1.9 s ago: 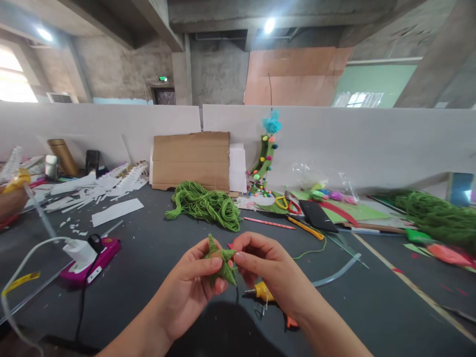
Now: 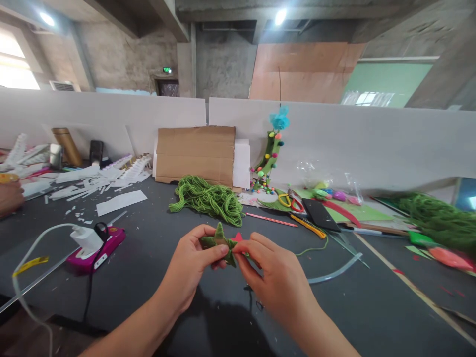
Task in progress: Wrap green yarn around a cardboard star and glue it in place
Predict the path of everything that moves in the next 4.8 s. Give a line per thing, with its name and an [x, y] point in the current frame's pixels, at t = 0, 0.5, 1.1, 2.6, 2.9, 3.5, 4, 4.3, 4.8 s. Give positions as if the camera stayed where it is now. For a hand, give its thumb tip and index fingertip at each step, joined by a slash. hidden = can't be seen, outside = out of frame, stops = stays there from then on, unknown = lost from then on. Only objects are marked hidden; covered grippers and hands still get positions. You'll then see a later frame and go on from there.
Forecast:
green yarn-wrapped star: [219, 245] [225, 254] [226, 249] [226, 256] [228, 256] [231, 260] [232, 260] [218, 245] [225, 255]
left hand: [232, 244]/[222, 238] [236, 257]/[229, 247] [236, 252]/[228, 242] [234, 261]/[229, 249] [234, 260]/[227, 245] [239, 266]/[234, 257] [242, 263]/[231, 256] [229, 243]/[220, 236] [235, 263]/[234, 256]

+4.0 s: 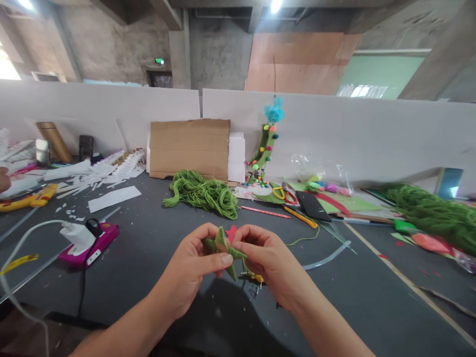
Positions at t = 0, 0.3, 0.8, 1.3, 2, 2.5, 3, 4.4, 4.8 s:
green yarn-wrapped star: [225, 250] [211, 236] [217, 245] [229, 251] [212, 235] [221, 245] [229, 258] [210, 233] [219, 244]
strand of green yarn: [296, 241] [290, 243] [294, 238] [296, 240] [289, 243] [299, 239] [294, 241] [286, 243] [297, 239]
left hand: [234, 252]/[223, 246] [221, 234]/[213, 227] [227, 253]/[226, 246] [233, 261]/[222, 242] [221, 237]/[209, 233] [228, 251]/[219, 243] [235, 268]/[226, 253] [217, 236]/[206, 231] [228, 248]/[219, 242]
right hand: [229, 239]/[234, 246] [229, 243]/[220, 248] [233, 244]/[227, 249] [232, 241]/[239, 248] [229, 244]/[223, 253] [235, 246]/[230, 254] [232, 247]/[237, 253] [228, 252]/[216, 256] [234, 248]/[227, 253]

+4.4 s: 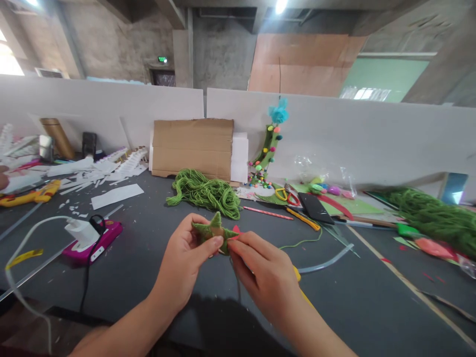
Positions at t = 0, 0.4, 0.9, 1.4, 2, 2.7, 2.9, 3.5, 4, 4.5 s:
green yarn-wrapped star: [216, 233] [225, 244] [237, 257] [233, 256] [216, 235] [222, 242] [229, 248] [233, 257] [234, 252] [234, 241]
strand of green yarn: [293, 245] [305, 241] [307, 241] [302, 242] [293, 246] [302, 243] [308, 241] [304, 242] [302, 244] [301, 245]
left hand: [224, 236]/[212, 231] [234, 248]/[225, 242] [241, 265]/[232, 249] [238, 262]/[227, 246] [226, 235]/[214, 230] [231, 248]/[224, 241] [238, 257]/[227, 245] [239, 266]/[226, 251] [241, 257]/[222, 233] [242, 258]/[239, 245]
right hand: [234, 253]/[222, 256] [241, 249]/[233, 254] [240, 247]/[243, 254] [241, 241]/[244, 248] [236, 251]/[223, 254] [238, 252]/[232, 257] [242, 252]/[237, 257] [240, 246]/[244, 253] [237, 242]/[241, 252] [235, 233]/[238, 241]

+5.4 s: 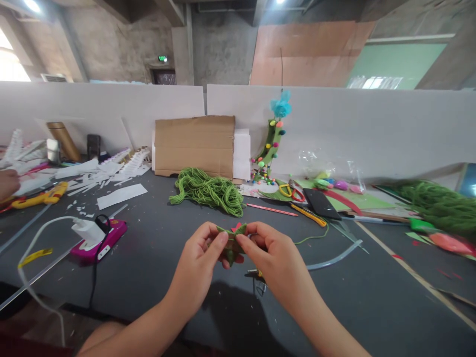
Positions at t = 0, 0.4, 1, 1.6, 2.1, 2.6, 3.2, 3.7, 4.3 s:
green yarn-wrapped star: [231, 244] [231, 244] [232, 240] [229, 234] [223, 240] [229, 288] [171, 319] [194, 254] [199, 245]
strand of green yarn: [303, 240] [300, 243] [301, 242] [300, 243] [298, 245] [320, 263] [326, 280] [308, 247] [308, 247]
plain brown cardboard star: hidden hidden hidden hidden hidden hidden hidden [218, 263] [221, 243]
left hand: [229, 230]/[228, 242] [232, 233]/[229, 243] [234, 235]/[230, 240] [230, 228]/[228, 234] [227, 234]/[227, 236] [230, 303]/[236, 303] [172, 302]/[186, 280] [189, 247]/[190, 238] [197, 234]/[196, 241]
right hand: [238, 234]/[236, 240] [238, 235]/[236, 242] [240, 233]/[238, 237] [238, 235]/[233, 236] [230, 241]/[220, 238] [235, 291]/[222, 287] [163, 330]/[171, 294] [241, 264]/[238, 248] [223, 242]/[221, 233]

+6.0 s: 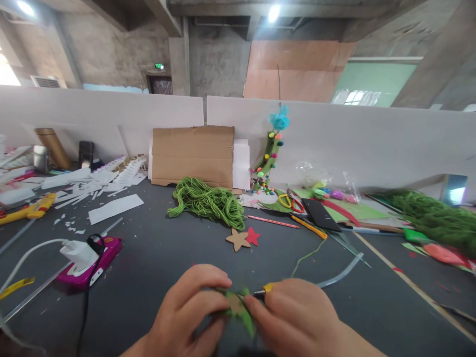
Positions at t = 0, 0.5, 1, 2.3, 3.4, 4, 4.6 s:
green yarn-wrapped star: [237, 307] [219, 271] [214, 291] [217, 295] [224, 297] stops
strand of green yarn: [297, 264] [296, 260] [293, 264] [292, 264] [228, 280] [230, 278] [231, 264]
left hand: [218, 309]/[233, 312] [218, 267]/[219, 265] [213, 283]/[216, 287] [202, 298]/[219, 292] [210, 302]/[226, 297] [221, 300]/[228, 291] [223, 297]/[233, 281]
right hand: [254, 306]/[246, 315] [233, 261]/[229, 263] [240, 287]/[226, 289] [231, 309]/[229, 298] [236, 268]/[234, 272] [239, 267]/[236, 271] [240, 255]/[234, 254]

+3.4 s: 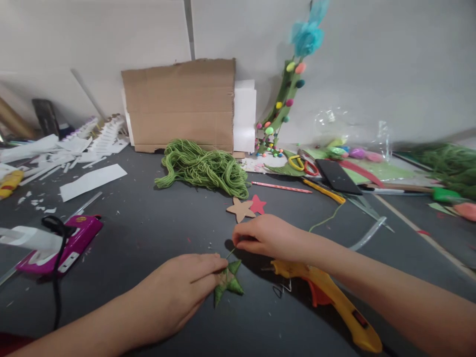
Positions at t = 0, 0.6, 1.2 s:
strand of green yarn: [231, 251] [235, 251] [237, 238]
left hand: [209, 287]/[230, 279] [223, 284]/[232, 272] [226, 281]/[238, 260]
right hand: [241, 244]/[238, 248] [245, 243]/[240, 247] [246, 229]/[238, 228]

